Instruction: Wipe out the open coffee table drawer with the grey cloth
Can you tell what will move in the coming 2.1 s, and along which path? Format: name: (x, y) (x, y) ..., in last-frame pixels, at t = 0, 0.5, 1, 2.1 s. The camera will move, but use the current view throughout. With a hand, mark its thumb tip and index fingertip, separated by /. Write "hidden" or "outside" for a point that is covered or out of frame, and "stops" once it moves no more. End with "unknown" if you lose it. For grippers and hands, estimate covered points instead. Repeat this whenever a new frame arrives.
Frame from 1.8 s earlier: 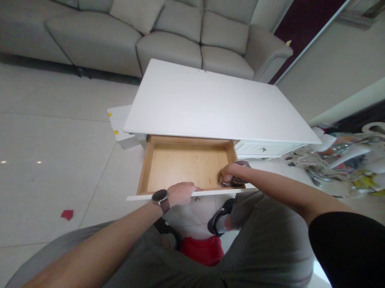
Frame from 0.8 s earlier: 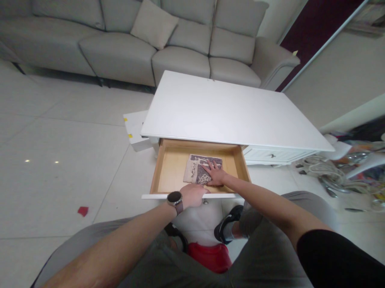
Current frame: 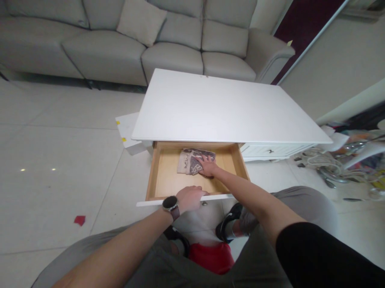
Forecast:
grey patterned cloth: (196, 162) (217, 168) stops
right hand: (195, 174)/(191, 158) (221, 183)/(221, 164) (222, 185)/(218, 168) (220, 185)/(217, 169)

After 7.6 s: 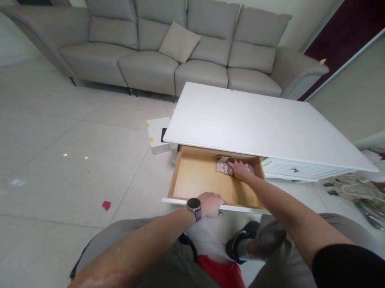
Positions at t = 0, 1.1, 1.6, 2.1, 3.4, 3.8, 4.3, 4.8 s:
grey patterned cloth: (230, 166) (224, 163) (193, 172) (234, 167) (204, 160) (239, 175) (254, 169) (249, 191)
right hand: (235, 169)/(227, 164) (226, 167)/(221, 156) (194, 188)/(184, 173) (236, 174)/(232, 165) (204, 157)/(205, 152) (246, 176)/(237, 170) (247, 180)/(244, 177) (249, 196)/(246, 191)

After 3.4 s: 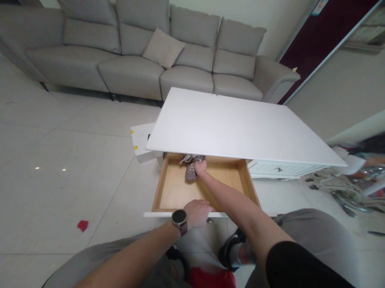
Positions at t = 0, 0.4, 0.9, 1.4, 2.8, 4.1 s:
grey patterned cloth: (192, 166) (227, 179) (241, 172) (237, 195) (177, 200) (191, 203)
left hand: (208, 221)/(213, 218) (207, 221)/(213, 219) (207, 222)/(213, 220) (207, 222)/(212, 219) (225, 237)/(227, 225) (228, 238)/(231, 228)
right hand: (192, 163)/(192, 158) (234, 179)/(225, 174) (235, 184)/(232, 180) (237, 199)/(234, 195) (164, 211)/(161, 210) (180, 210)/(172, 211)

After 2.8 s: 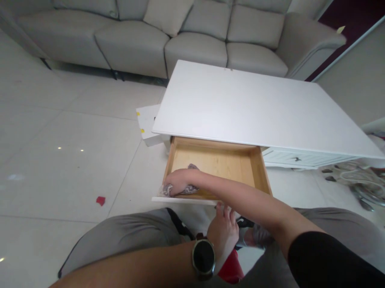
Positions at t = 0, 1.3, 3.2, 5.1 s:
grey patterned cloth: (185, 185) (200, 189) (258, 174) hidden
left hand: (234, 223)/(236, 212) (238, 225)/(241, 215) (238, 225)/(239, 222) (234, 211)/(232, 202)
right hand: (173, 195)/(169, 193) (189, 195)/(181, 195) (259, 170)/(251, 172) unknown

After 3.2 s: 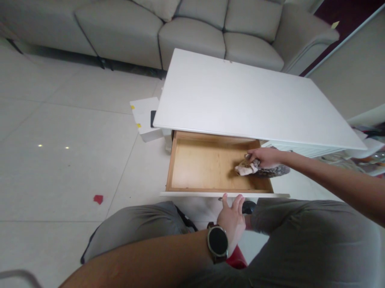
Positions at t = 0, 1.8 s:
left hand: (242, 215)/(241, 211) (237, 202)/(235, 194)

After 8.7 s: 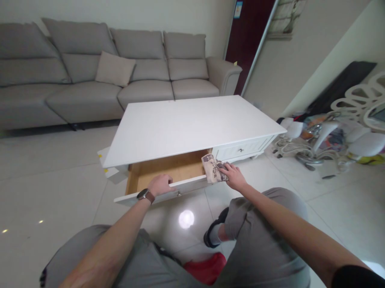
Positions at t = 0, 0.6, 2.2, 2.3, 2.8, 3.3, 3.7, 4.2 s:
grey patterned cloth: (215, 169) (191, 179) (177, 177) (178, 178) (167, 172) (176, 182) stops
wooden drawer with white front: (171, 172) (168, 173) (169, 186) (169, 186) (169, 186) (174, 182) stops
left hand: (175, 188)/(170, 187) (175, 173)/(179, 166) unknown
right hand: (227, 178)/(217, 170) (191, 188)/(183, 181) (193, 167)/(188, 167) (192, 168)/(187, 167) (196, 170)/(195, 166) (193, 211)/(189, 203) (190, 211)/(185, 204) (192, 207)/(186, 204)

